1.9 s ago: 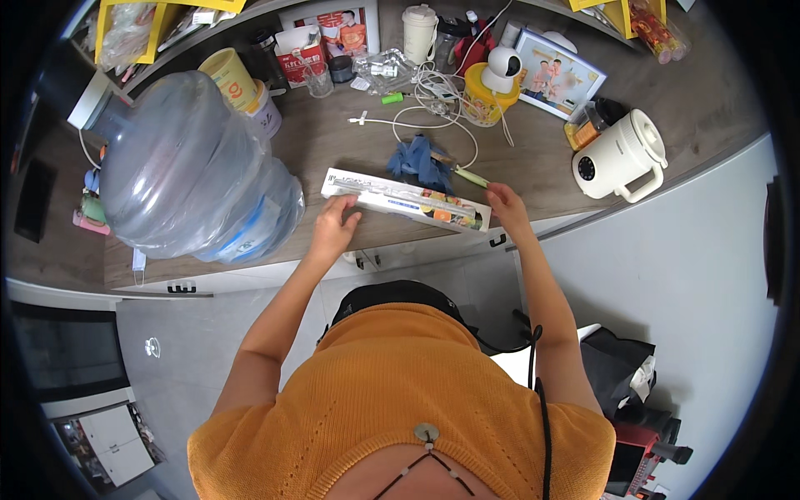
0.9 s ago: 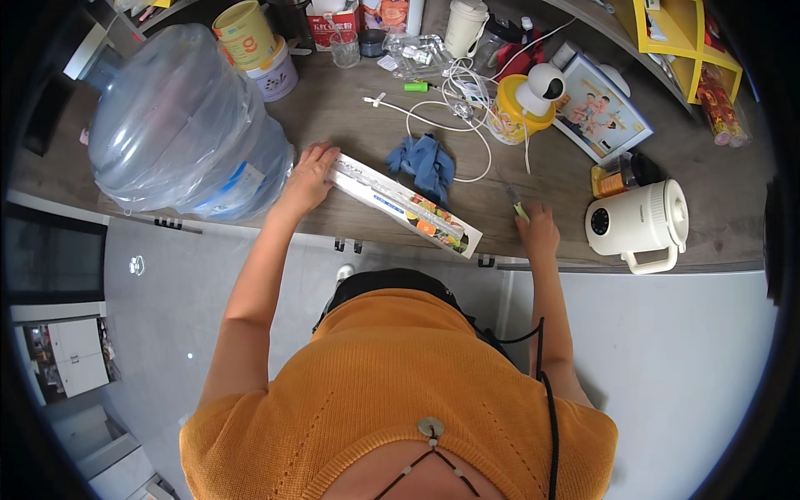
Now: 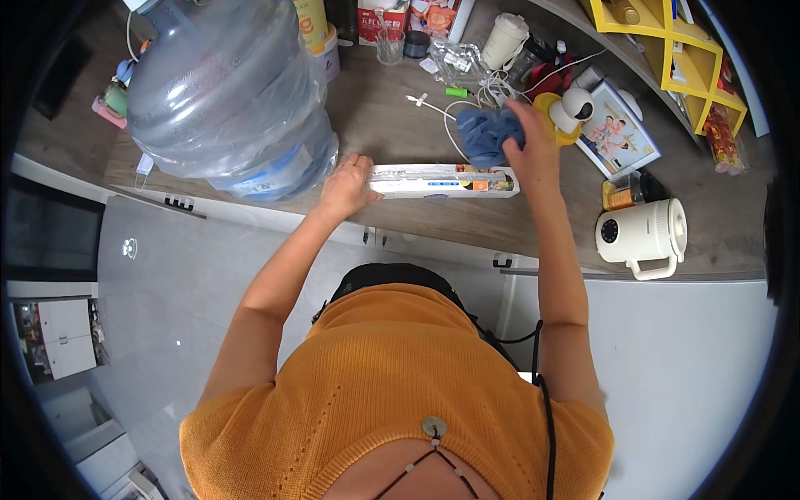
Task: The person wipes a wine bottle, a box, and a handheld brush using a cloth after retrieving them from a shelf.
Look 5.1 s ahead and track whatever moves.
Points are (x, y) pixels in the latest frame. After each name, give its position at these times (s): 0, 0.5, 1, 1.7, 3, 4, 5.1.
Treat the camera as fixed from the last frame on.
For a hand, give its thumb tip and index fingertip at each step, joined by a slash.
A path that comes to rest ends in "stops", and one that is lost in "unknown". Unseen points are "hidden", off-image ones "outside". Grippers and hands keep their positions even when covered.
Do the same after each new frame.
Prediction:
long white cling film box: (438, 181) (454, 180) (439, 183) (431, 181) (426, 178) (431, 179) (418, 172)
blue cloth: (488, 132) (425, 187) (502, 195) (454, 197) (440, 185) (496, 187) (476, 172)
left hand: (377, 196)/(369, 163) (378, 197)/(369, 164) (377, 198)/(369, 168) (365, 200)/(353, 164) (365, 181)/(364, 194) (374, 215)/(359, 182) (358, 191)/(363, 202)
right hand: (514, 138)/(510, 101) (401, 192)/(388, 165) (516, 184)/(522, 159) (458, 197)/(464, 172) (438, 197)/(433, 169) (514, 179)/(520, 157) (490, 155)/(492, 132)

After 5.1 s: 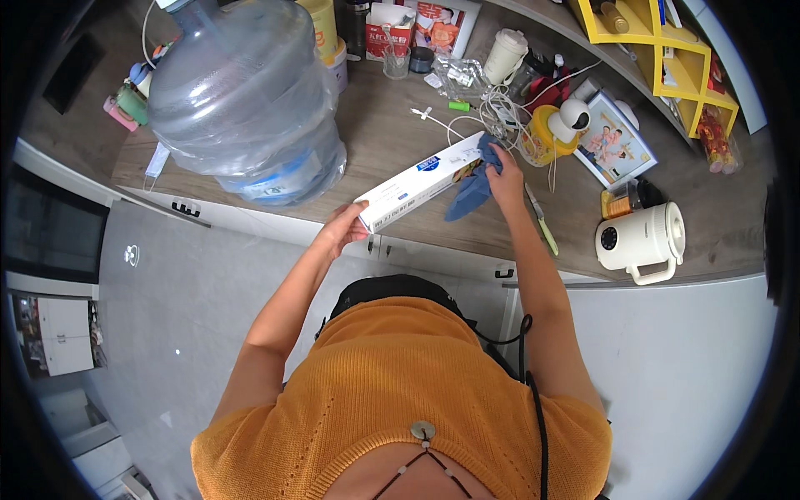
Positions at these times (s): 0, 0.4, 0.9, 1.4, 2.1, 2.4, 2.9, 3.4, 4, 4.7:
long white cling film box: (421, 182) (428, 169) (414, 180) (421, 169) (427, 166) (421, 167) (405, 154) (371, 146) (377, 140) (372, 151)
blue cloth: (478, 181) (401, 191) (467, 168) (503, 164) (498, 193) (502, 198) (493, 195) stops
left hand: (363, 200)/(368, 212) (356, 204)/(370, 219) (352, 197)/(363, 211) (354, 188)/(336, 175) (373, 184)/(369, 168) (385, 199)/(387, 158) (381, 197)/(374, 164) (363, 188)/(349, 160) (376, 168)/(361, 137) outside
right hand: (490, 165)/(492, 143) (400, 229)/(377, 212) (476, 171)/(470, 147) (517, 158)/(528, 134) (508, 191)/(514, 170) (524, 178)/(530, 161) (499, 202)/(514, 181) (492, 197)/(503, 179) (513, 163)/(516, 150) outside

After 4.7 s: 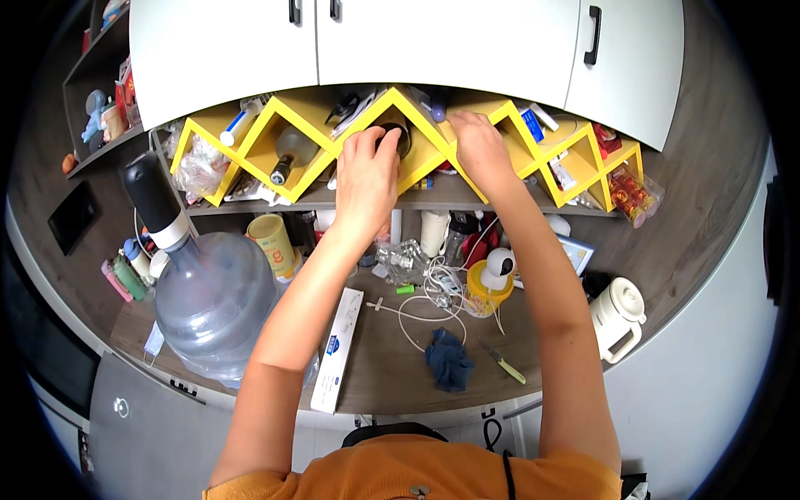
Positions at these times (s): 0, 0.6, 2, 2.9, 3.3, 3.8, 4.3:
purple handheld lint remover brush: (438, 110) (431, 110) hidden (468, 119) (474, 187) (417, 284) (378, 335)
left hand: (389, 161)/(396, 131) (379, 148)/(395, 108) (379, 142)/(394, 102) (383, 178)/(382, 143) (388, 261)/(383, 233) (389, 323)/(391, 306) (347, 328)/(362, 320)
right hand: (461, 130)/(453, 118) (440, 124)/(432, 114) (450, 108)/(445, 104) (501, 163)/(502, 151) (521, 241)/(520, 227) (464, 324)/(459, 313) (428, 369)/(423, 358)

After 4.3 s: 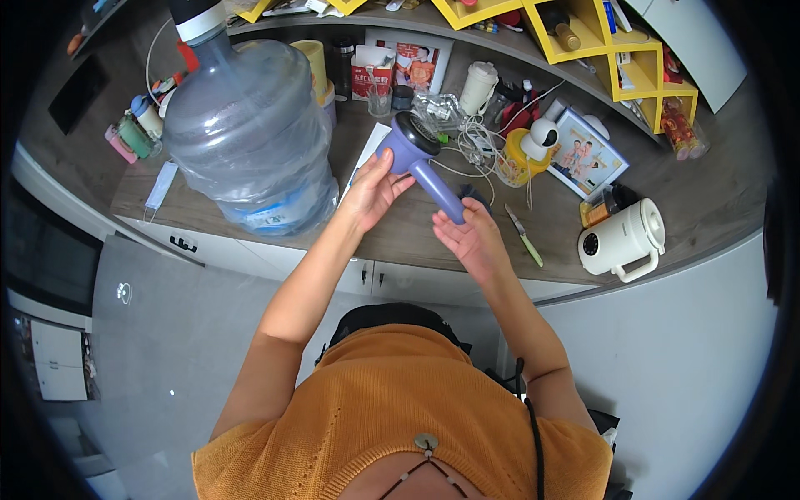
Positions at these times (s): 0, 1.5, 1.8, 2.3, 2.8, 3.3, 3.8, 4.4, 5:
blue cloth: (472, 199) (420, 209) (453, 206) (432, 247) (407, 257) (451, 220) (447, 218) (440, 244) (448, 218)
purple handheld lint remover brush: (419, 162) (409, 257) (413, 236) (405, 215) (401, 201) (403, 219) (419, 226) (404, 206) (411, 221)
left hand: (386, 148)/(402, 146) (395, 190)/(424, 199) (396, 194)/(420, 201) (380, 180)/(406, 179) (370, 172)/(398, 171) (386, 188)/(407, 188) (391, 184)/(415, 181) (362, 175)/(399, 165) (424, 240)/(410, 162)
right hand: (465, 213)/(459, 201) (434, 241)/(417, 208) (450, 199)/(452, 173) (434, 247)/(432, 219) (417, 269)/(405, 248) (455, 210)/(455, 181) (445, 202)/(450, 175) (442, 237)/(443, 206) (454, 223)/(444, 193)

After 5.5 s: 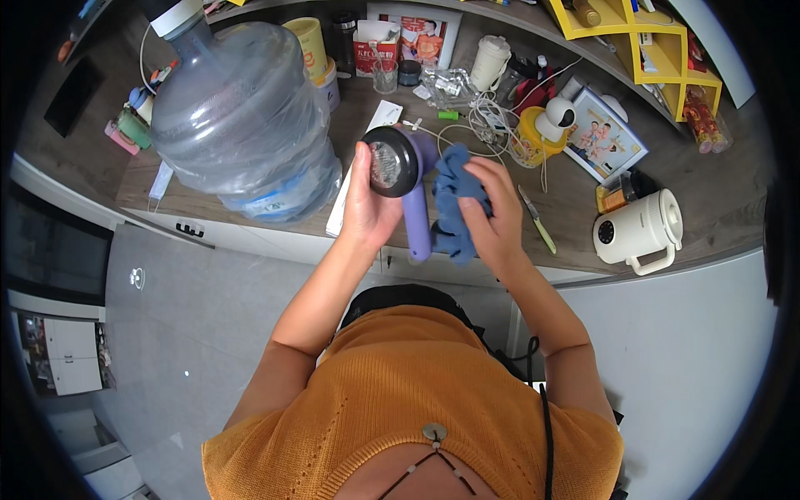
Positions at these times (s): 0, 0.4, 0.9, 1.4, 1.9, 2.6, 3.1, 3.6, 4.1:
blue cloth: (455, 203) (429, 228) (440, 257) (467, 259) (459, 187) (455, 228) (479, 246) (456, 253) (438, 249)
purple handheld lint remover brush: (408, 182) (392, 160) (415, 164) (431, 163) (430, 156) (423, 157) (398, 177) (419, 181) (410, 188)
left hand: (356, 141)/(395, 127) (340, 128)/(372, 113) (354, 134)/(391, 117) (410, 172)/(399, 128) (431, 190)/(417, 138) (423, 180)/(400, 134) (392, 174)/(381, 149) (398, 170)/(404, 157) (394, 169)/(404, 167)
right hand: (459, 203)/(465, 169) (418, 238)/(439, 194) (445, 226)/(427, 209) (474, 208)/(449, 214) (457, 188)/(470, 143) (443, 220)/(453, 195) (474, 225)/(481, 212) (437, 226)/(436, 221) (413, 221)/(416, 221)

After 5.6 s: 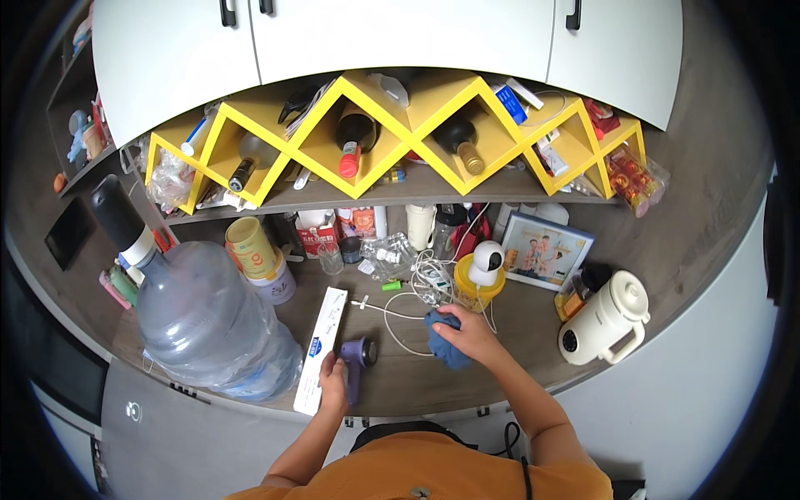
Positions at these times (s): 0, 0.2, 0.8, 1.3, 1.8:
blue cloth: (446, 339) (475, 285) (477, 186) (482, 185) (481, 179)
left hand: (341, 360)/(336, 351) (351, 317)/(345, 293) (386, 114)/(391, 93) (395, 97)/(397, 84) (386, 103)/(390, 94)
right hand: (436, 327)/(441, 311) (462, 273)/(466, 251) (449, 129)/(446, 96) (458, 130)/(451, 102) (458, 127)/(456, 101)

